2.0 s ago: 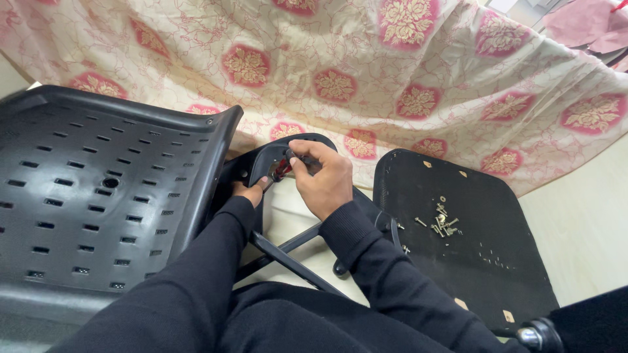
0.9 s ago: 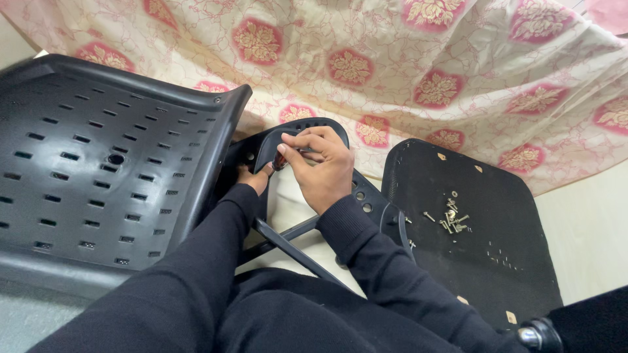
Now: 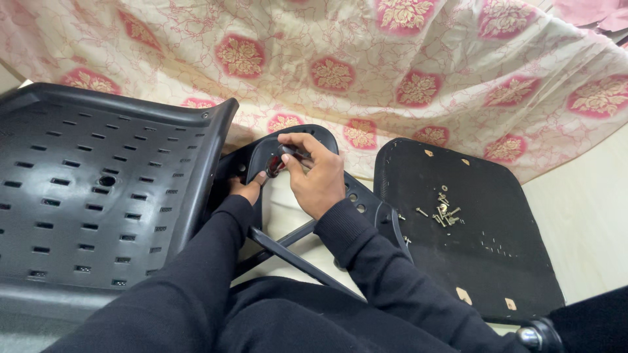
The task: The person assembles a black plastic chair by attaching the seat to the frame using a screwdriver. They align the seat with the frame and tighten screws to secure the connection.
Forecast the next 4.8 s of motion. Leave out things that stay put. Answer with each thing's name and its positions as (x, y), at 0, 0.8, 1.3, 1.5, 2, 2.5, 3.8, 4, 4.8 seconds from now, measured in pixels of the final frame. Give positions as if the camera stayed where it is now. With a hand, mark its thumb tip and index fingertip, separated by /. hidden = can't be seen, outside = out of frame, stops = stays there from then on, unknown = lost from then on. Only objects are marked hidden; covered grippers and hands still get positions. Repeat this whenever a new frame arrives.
left hand: (263, 173)/(244, 172) (263, 195)/(249, 187) (263, 192)/(266, 179) (263, 190)/(264, 183) (264, 190)/(263, 185) (264, 195)/(244, 192) (261, 195)/(238, 195) stops

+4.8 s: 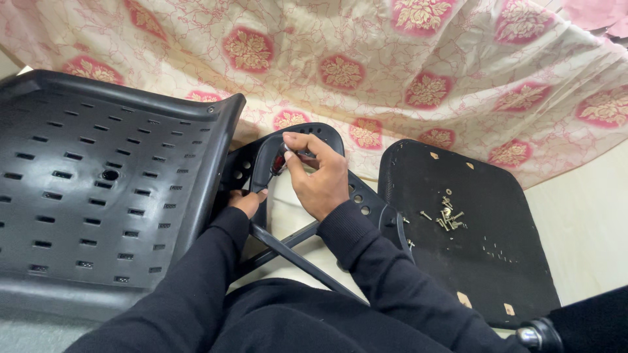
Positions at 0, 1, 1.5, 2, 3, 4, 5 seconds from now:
left hand: (264, 191)/(245, 193) (269, 192)/(269, 197) stops

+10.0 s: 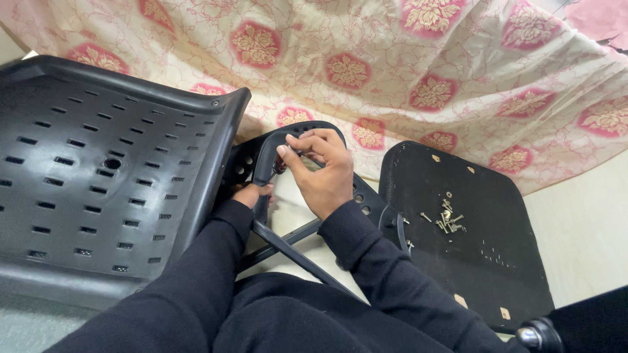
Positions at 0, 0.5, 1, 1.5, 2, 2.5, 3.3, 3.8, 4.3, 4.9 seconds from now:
left hand: (272, 186)/(272, 191) (273, 185)/(274, 190) (273, 186)/(272, 190) (271, 187)/(271, 189) (271, 187)/(272, 188) (272, 187)/(272, 192) (271, 187)/(271, 190) (276, 190)/(265, 192) (275, 193)/(269, 208) (275, 190)/(266, 197)
right hand: (284, 150)/(288, 141) (298, 146)/(296, 131) (293, 151)/(289, 137) (282, 152)/(285, 142) (297, 147)/(294, 131) (290, 151)/(290, 140) (288, 152)/(294, 142) (290, 154)/(291, 141) (298, 154)/(299, 138) (298, 152)/(297, 127)

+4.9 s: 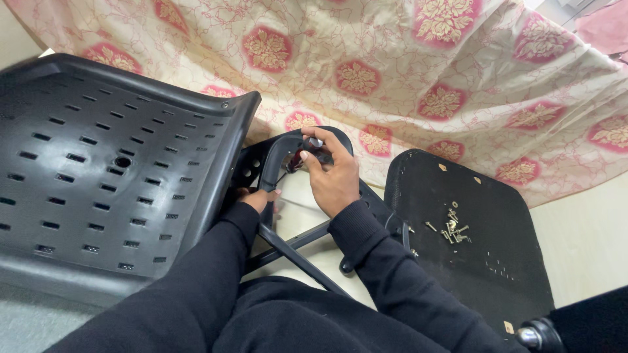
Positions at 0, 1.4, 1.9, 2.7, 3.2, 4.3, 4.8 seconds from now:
red-handled screwdriver: (296, 161) (287, 152) (284, 167) (296, 170) (297, 164) (333, 158) (281, 167)
right hand: (304, 155)/(304, 131) (284, 148)/(288, 140) (279, 152)/(293, 166) (293, 147)/(302, 151) (303, 167)/(298, 160) (313, 144)/(319, 139) (270, 179)/(282, 176)

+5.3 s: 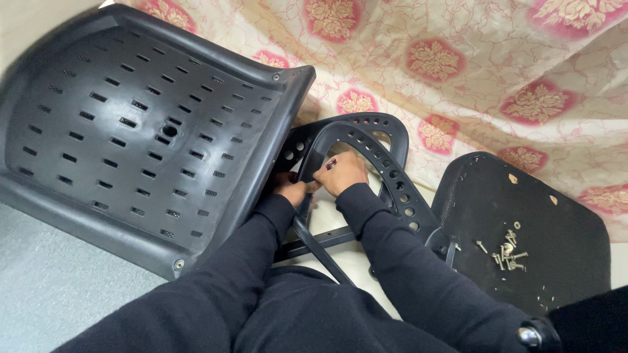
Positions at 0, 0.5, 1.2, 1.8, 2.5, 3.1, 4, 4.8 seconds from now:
red-handled screwdriver: (330, 166) (328, 168) (406, 171) (345, 175) (348, 174) (352, 174) (521, 222) (512, 268)
black perforated chair armrest frame: (334, 131) (335, 130) (337, 132) (335, 133) (335, 132) (336, 134) (342, 131) (345, 124)
left hand: (318, 185)/(307, 185) (313, 187)/(304, 178) (323, 184)/(315, 194) (322, 183)/(308, 185) (321, 181)/(307, 180) (322, 184)/(312, 189) (327, 179)/(323, 186) (336, 151)/(324, 151)
right hand: (319, 175)/(327, 175) (316, 179)/(325, 180) (389, 176)/(389, 178) (345, 183)/(347, 179) (354, 178)/(353, 177) (350, 183)/(355, 179) (503, 216)/(510, 218) (503, 264)/(508, 266)

